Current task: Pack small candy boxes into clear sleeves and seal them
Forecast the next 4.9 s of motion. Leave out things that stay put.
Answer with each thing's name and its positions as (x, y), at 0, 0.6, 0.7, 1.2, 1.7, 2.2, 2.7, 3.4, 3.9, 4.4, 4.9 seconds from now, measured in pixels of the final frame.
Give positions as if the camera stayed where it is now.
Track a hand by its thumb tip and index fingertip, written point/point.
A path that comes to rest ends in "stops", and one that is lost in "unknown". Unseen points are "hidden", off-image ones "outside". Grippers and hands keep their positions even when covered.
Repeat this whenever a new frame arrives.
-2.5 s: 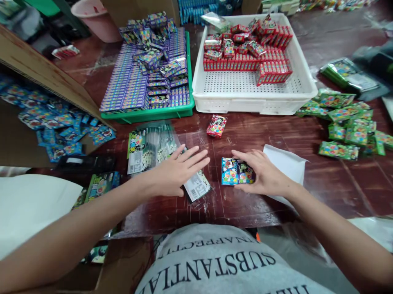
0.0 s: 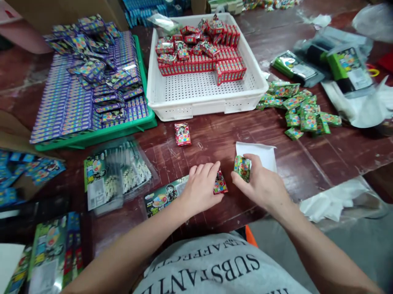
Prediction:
clear sleeve with green printed card: (177, 194) (177, 194) (177, 194) (160, 201) (169, 203) (172, 199) (178, 186) (183, 210) stops
red candy box: (220, 183) (208, 182) (208, 180) (205, 182) (195, 190) hidden hidden hidden hidden hidden hidden
green candy box: (242, 168) (223, 171) (219, 175) (217, 179) (202, 187) (197, 189) (184, 166) hidden hidden hidden hidden
left hand: (223, 194)/(224, 165) (211, 193)/(207, 162) (211, 193)/(205, 161) (194, 210)/(182, 168) (178, 219)/(173, 187) (181, 215)/(178, 185) (192, 197)/(161, 169) (164, 184)/(169, 180) (161, 183)/(159, 170) (163, 185)/(165, 186) (170, 188)/(170, 185)
right hand: (235, 173)/(245, 158) (216, 170)/(217, 151) (213, 173)/(217, 153) (215, 192)/(198, 169) (202, 200)/(182, 177) (210, 198)/(190, 174) (198, 186)/(194, 165) (190, 185)/(191, 168) (186, 180)/(188, 172) (180, 188)/(179, 186) (183, 183)/(181, 188)

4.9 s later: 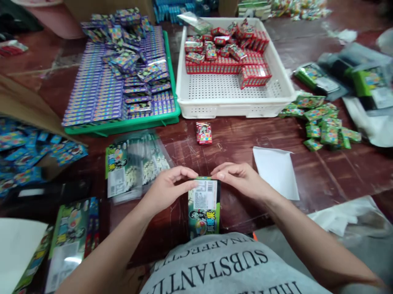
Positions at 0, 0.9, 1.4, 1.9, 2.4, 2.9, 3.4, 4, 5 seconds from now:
clear sleeve with green printed card: (204, 207) (207, 199) (207, 199) (207, 202) (203, 208) (203, 209) (199, 210) (208, 198) (207, 212)
white sticker backing sheet: (276, 172) (278, 179) (278, 181) (271, 185) stops
left hand: (199, 182)/(197, 179) (255, 172)/(257, 163) (256, 174)/(258, 164) (203, 172)/(204, 171) (199, 183)/(197, 177) (200, 182)/(200, 177) (200, 185)/(194, 179) (197, 209)/(194, 200) (196, 183)/(188, 165)
right hand: (215, 179)/(210, 183) (265, 157)/(259, 150) (256, 154)/(252, 144) (266, 151)/(283, 130) (218, 183)/(224, 153) (202, 177)/(198, 147) (204, 181)/(199, 153) (221, 175)/(231, 147) (218, 187)/(239, 156)

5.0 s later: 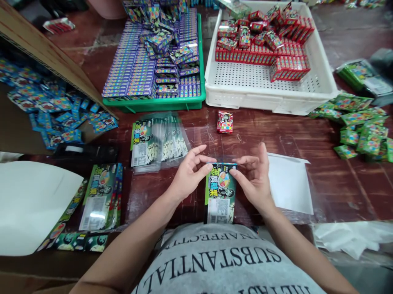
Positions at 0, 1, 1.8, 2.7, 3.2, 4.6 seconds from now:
clear sleeve with green printed card: (221, 193) (224, 198) (226, 198) (83, 203) stops
clear sleeve with green printed card: (142, 145) (142, 145) (142, 145) (143, 151) (199, 178) (210, 171)
left hand: (213, 165)/(206, 148) (221, 166)/(221, 166) (225, 174)/(227, 171) (116, 182)/(102, 169) (206, 174)/(212, 164) (102, 131)/(103, 121)
right hand: (235, 172)/(262, 144) (237, 167)/(250, 132) (235, 173)/(235, 166) (159, 176)/(154, 176) (209, 157)/(204, 145) (168, 86)/(168, 79)

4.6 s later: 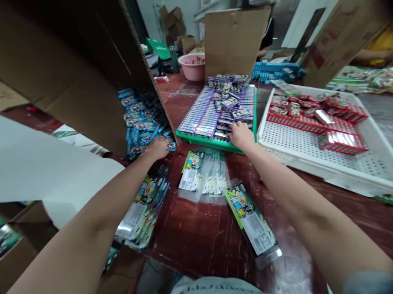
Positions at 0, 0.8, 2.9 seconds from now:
blue candy box: (169, 145) (284, 210) hidden
purple candy box: (236, 131) (301, 219) hidden
left hand: (169, 150)/(171, 143) (294, 229)/(285, 199) unknown
right hand: (230, 132)/(231, 127) (308, 237)/(305, 207) unknown

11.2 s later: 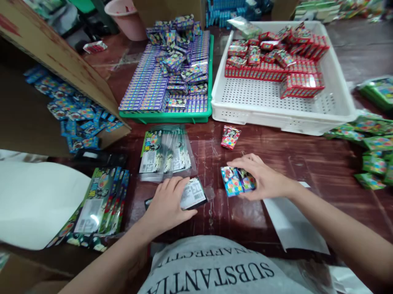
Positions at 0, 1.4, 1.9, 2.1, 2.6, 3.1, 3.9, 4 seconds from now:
clear sleeve with green printed card: (181, 197) (194, 190) (190, 184) stops
purple candy box: (247, 178) (223, 186) (230, 179) (230, 179) hidden hidden hidden hidden
red candy box: (230, 136) (230, 136) (231, 134) (234, 146) (239, 180) (247, 182) stops
green candy box: hidden hidden (380, 173) outside (273, 182) (266, 182) (263, 187) (262, 187)
white sticker backing sheet: (295, 220) (295, 220) (295, 220) (295, 220) (307, 207) (313, 208) stops
left hand: (195, 209)/(194, 180) (210, 202)/(211, 174) (232, 141)/(245, 124) (244, 154)/(251, 138) (246, 195)/(254, 160) (250, 199)/(257, 159) (249, 199)/(254, 162) (250, 199)/(255, 162)
right hand: (239, 196)/(225, 166) (225, 202)/(216, 174) (379, 171)/outside (370, 176)/outside (270, 196)/(271, 179) (259, 199)/(260, 163) (267, 205)/(258, 179) (268, 204)/(258, 187)

